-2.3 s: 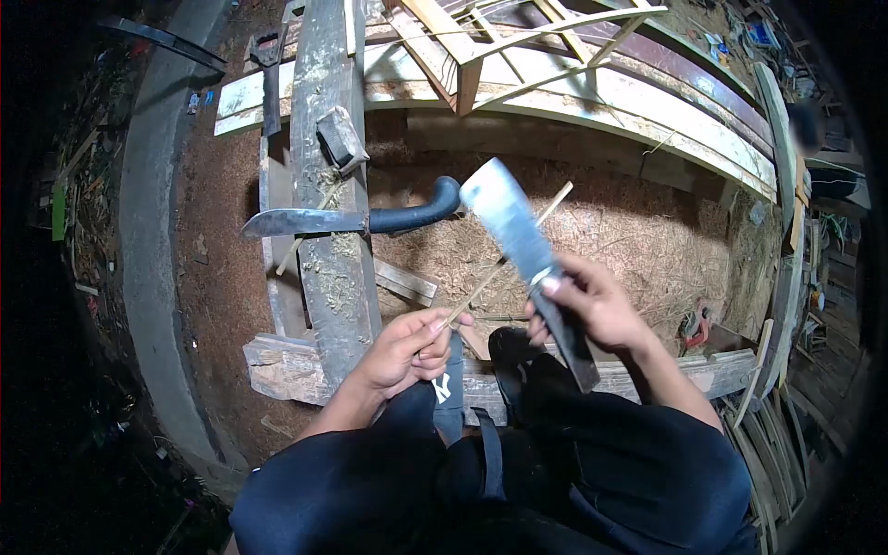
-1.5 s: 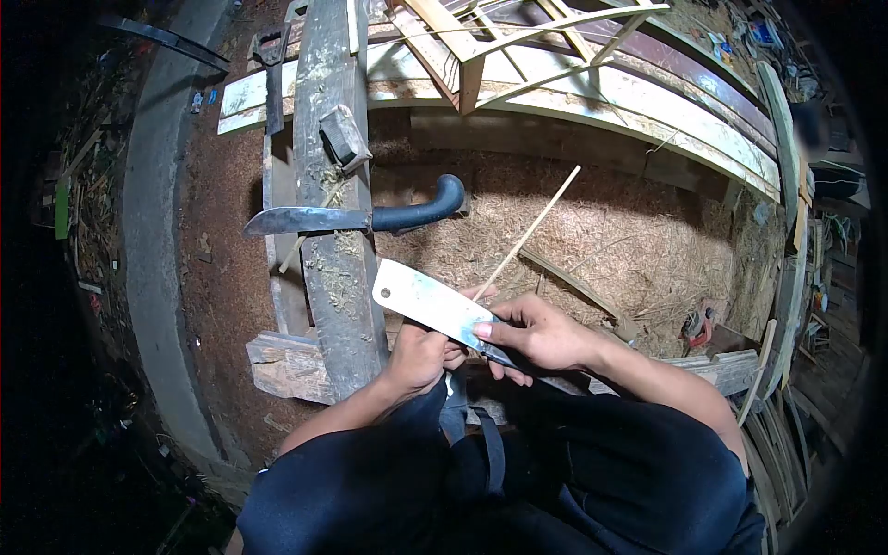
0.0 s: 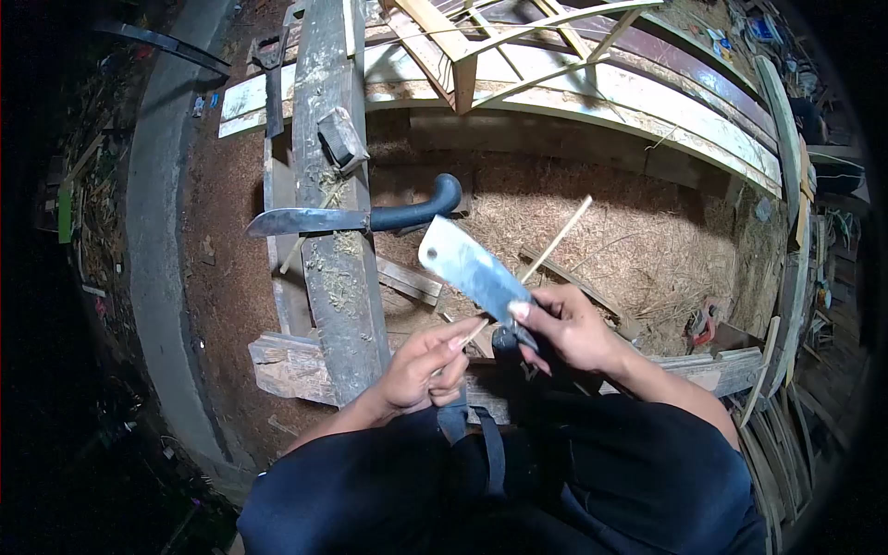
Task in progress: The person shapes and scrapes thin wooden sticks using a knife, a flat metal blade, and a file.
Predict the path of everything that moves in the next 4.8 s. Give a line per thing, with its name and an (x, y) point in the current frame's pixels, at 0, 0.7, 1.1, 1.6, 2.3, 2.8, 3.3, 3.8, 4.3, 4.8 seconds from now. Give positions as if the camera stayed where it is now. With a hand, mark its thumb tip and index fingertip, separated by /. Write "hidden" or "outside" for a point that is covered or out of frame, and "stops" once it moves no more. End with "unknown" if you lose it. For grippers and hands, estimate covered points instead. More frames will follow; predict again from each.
thin wooden stick: (524, 277) (517, 277) (518, 261) (499, 268) (504, 275) (513, 274) (514, 267) (491, 273) (490, 269) (490, 265)
flat metal cleaver blade with a hole: (508, 300) (478, 343) (519, 303) (468, 329) (481, 334) (480, 340) (489, 311) (581, 237) (475, 323) (478, 320)
left hand: (456, 337)/(488, 321) (463, 342)/(482, 305) (446, 337)/(478, 324) (452, 334)/(458, 336) (445, 341)/(458, 339) (451, 342)/(473, 325) (448, 345)/(459, 335) (430, 341)/(452, 343) (443, 327)/(449, 345) (440, 322)/(422, 354)
right hand: (513, 308)/(508, 331) (483, 343)/(491, 366) (527, 307)/(521, 332) (475, 334)/(488, 361) (494, 332)/(499, 359) (491, 338)/(487, 351) (499, 319)/(499, 345) (584, 241)/(572, 262) (464, 344)/(497, 319) (463, 342)/(503, 314)

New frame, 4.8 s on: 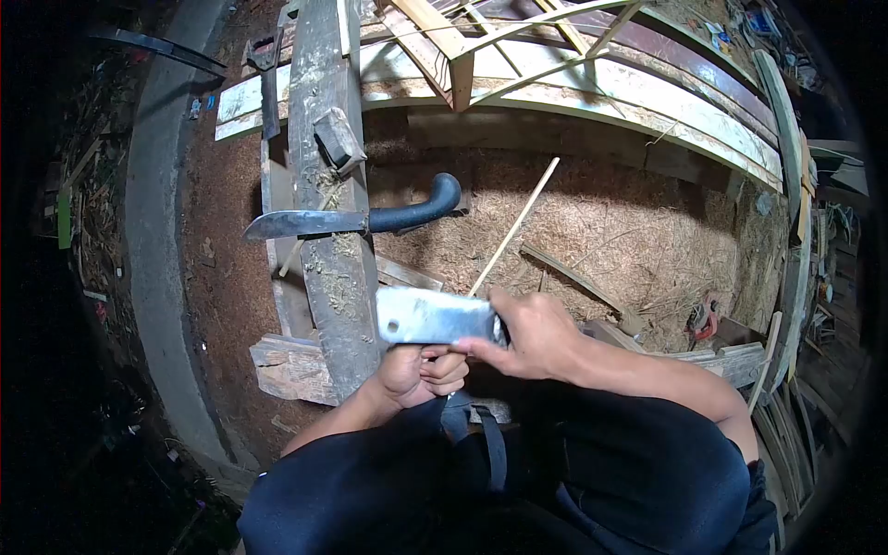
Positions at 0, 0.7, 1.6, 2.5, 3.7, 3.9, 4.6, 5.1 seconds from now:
thin wooden stick: (490, 266) (404, 280) (284, 263) (295, 307) (237, 313) (244, 309) (251, 308) (245, 302)
flat metal cleaver blade with a hole: (479, 322) (519, 226) (311, 76) (327, 79) stops
large knife with curved black handle: (355, 222) (355, 222) (355, 222) (355, 222) (343, 276) (333, 287) (335, 286) (358, 264)
left hand: (440, 325)/(422, 357) (390, 311)/(427, 311) (294, 343)/(316, 326) (302, 366)/(291, 352) (221, 344)/(223, 329) (233, 340)/(231, 328) (247, 331)/(238, 325) (235, 329)/(229, 323)
right hand: (464, 345)/(504, 316) (503, 245)/(519, 206) (311, 94)/(317, 77) (310, 137)/(293, 127) (367, 337)/(390, 321) (355, 339)/(378, 325) (360, 325)/(384, 317) (372, 304)/(394, 301)

